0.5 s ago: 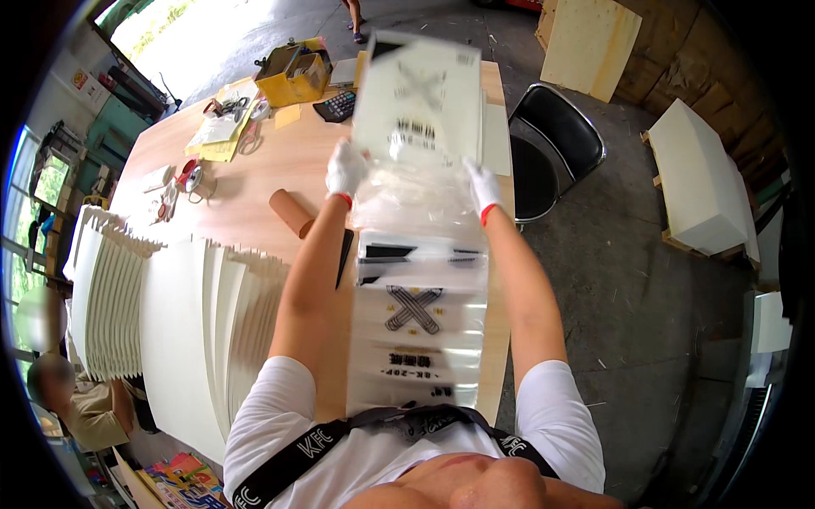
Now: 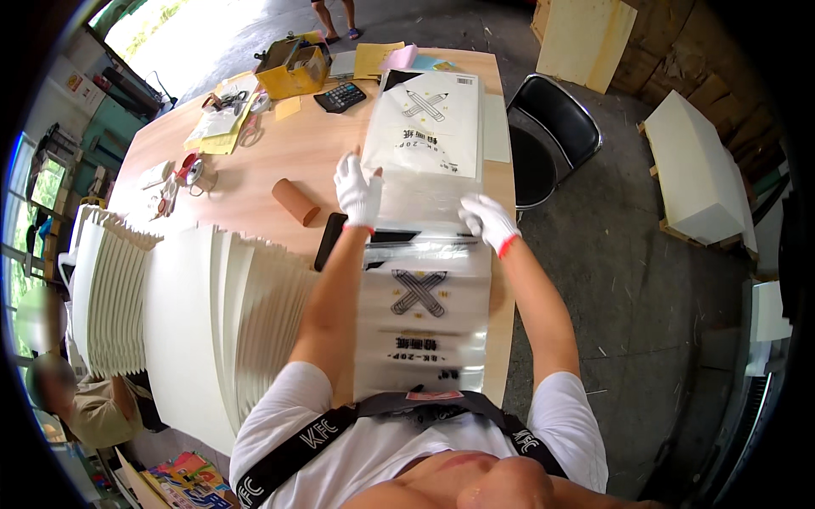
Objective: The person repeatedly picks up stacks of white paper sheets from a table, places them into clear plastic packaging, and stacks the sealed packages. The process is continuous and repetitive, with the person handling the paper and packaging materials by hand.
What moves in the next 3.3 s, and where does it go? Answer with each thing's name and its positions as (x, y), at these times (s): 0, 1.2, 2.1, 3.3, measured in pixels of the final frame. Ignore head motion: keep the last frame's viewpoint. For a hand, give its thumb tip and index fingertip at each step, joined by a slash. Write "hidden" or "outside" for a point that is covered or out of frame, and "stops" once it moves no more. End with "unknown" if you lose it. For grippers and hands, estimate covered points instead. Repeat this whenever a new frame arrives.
empty clear printed plastic bag: (422, 316) (424, 318) (411, 353) (335, 478)
left hand: (378, 176)/(360, 154) (419, 373)/(420, 373) (442, 372)/(450, 363) (259, 446)/(251, 450)
right hand: (466, 200)/(464, 198) (453, 427)/(447, 417) (430, 371)/(440, 351) (221, 436)/(213, 424)

